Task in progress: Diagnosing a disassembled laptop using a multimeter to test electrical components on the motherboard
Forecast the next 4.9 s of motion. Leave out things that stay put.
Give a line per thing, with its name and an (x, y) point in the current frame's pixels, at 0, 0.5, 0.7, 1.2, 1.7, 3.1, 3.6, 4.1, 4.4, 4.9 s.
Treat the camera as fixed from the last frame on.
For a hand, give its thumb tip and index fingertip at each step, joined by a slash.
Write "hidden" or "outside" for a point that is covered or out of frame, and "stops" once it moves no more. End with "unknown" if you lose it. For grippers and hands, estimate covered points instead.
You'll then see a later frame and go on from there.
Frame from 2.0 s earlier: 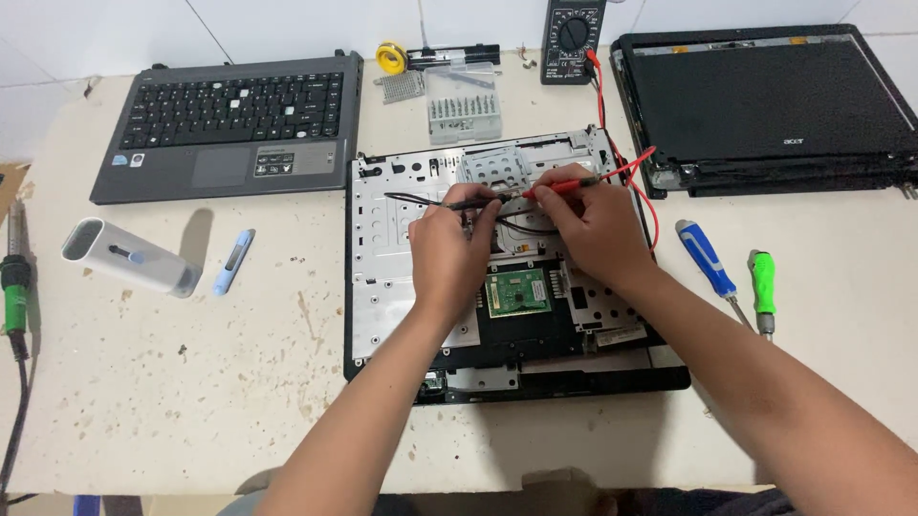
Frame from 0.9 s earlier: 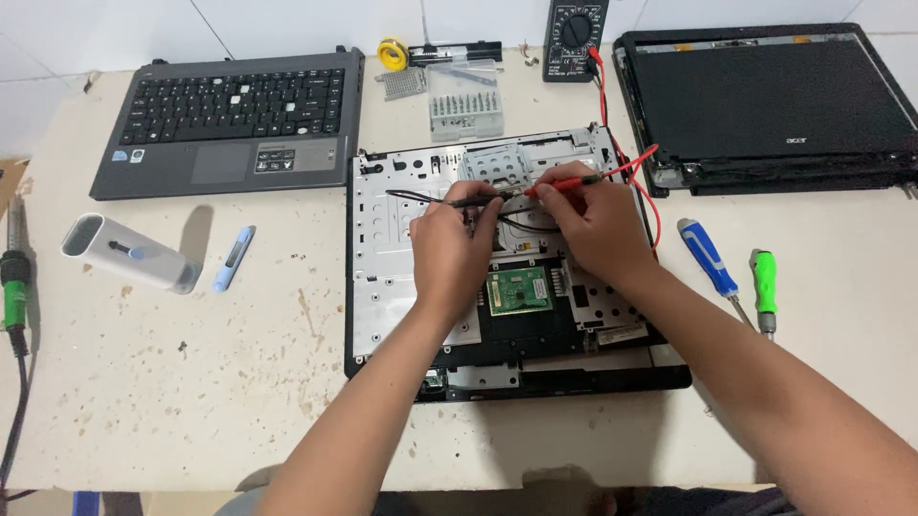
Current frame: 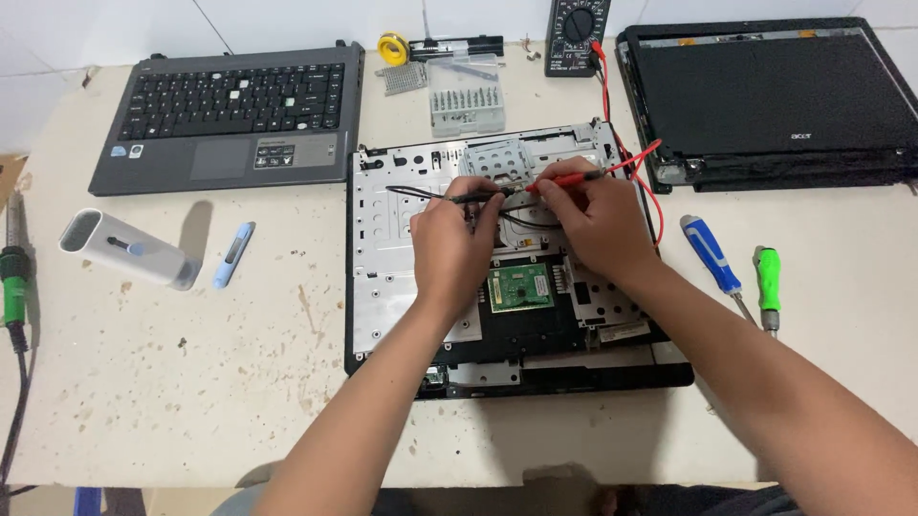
red multimeter probe: (565, 179) (565, 180) (564, 180) (565, 179) (559, 182) (560, 181) (552, 188) stops
left hand: (502, 198)/(496, 191) (502, 199)/(494, 192) (502, 199)/(494, 192) (493, 194)/(487, 188) (495, 193)/(489, 187) (488, 195)/(483, 192) (490, 198)/(483, 193) (483, 195)/(476, 189) stops
right hand: (544, 179)/(540, 177) (544, 180)/(540, 178) (542, 181)/(539, 179) (543, 175)/(539, 174) (539, 184)/(534, 182) (538, 181)/(537, 178) (525, 189)/(522, 180) stops

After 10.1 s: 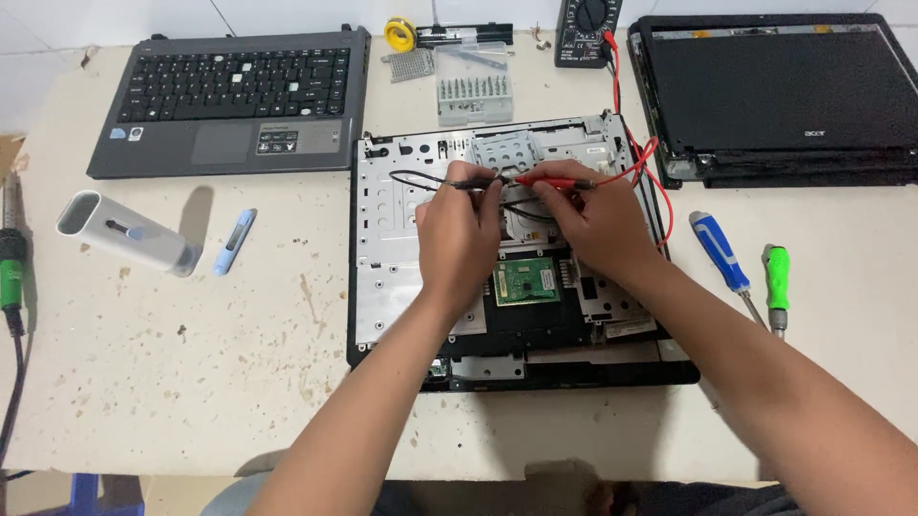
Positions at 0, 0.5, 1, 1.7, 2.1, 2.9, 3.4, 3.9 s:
red multimeter probe: (556, 182) (556, 182) (561, 176) (560, 180) (568, 174) stops
right hand: (535, 181)/(527, 170) (536, 181)/(525, 171) (544, 178)/(534, 171) (543, 179)/(534, 170) (553, 169)/(543, 164) (553, 171)/(543, 170) (558, 168)/(547, 172) (561, 168)/(550, 170)

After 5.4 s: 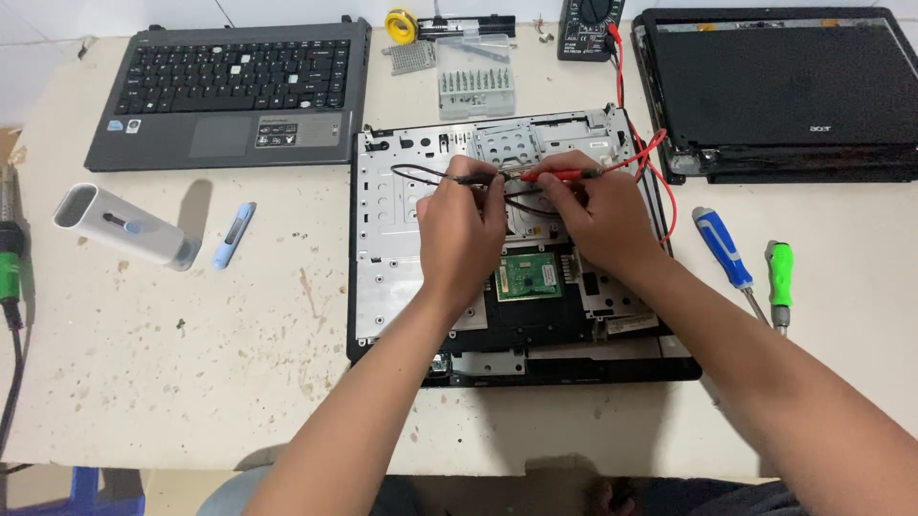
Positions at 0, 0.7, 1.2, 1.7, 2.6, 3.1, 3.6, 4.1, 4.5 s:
black multimeter probe: (478, 179) (478, 180) (482, 179) (595, 239) (726, 159) (711, 209) stops
red multimeter probe: (561, 175) (561, 177) (588, 176) (660, 187) (762, 177) (813, 243) stops
perforated metal bracket with small circuit board: (509, 155) (509, 155) (509, 155) (509, 155) (545, 150) (555, 203) (525, 163) (556, 182) (527, 219)
left hand: (499, 183)/(492, 176) (500, 183)/(491, 173) (509, 181)/(501, 176) (590, 282)/(563, 278) (567, 192)/(544, 108) (588, 280)/(544, 137) (528, 230)/(451, 135) (486, 209)/(446, 149) (461, 204)/(444, 159)
right hand: (544, 178)/(533, 172) (540, 178)/(534, 170) (552, 169)/(545, 156) (605, 177)/(585, 191) (722, 183)/(763, 151) (606, 200)/(575, 213) (583, 205)/(569, 182) (598, 215)/(595, 196) (565, 241)/(564, 226)

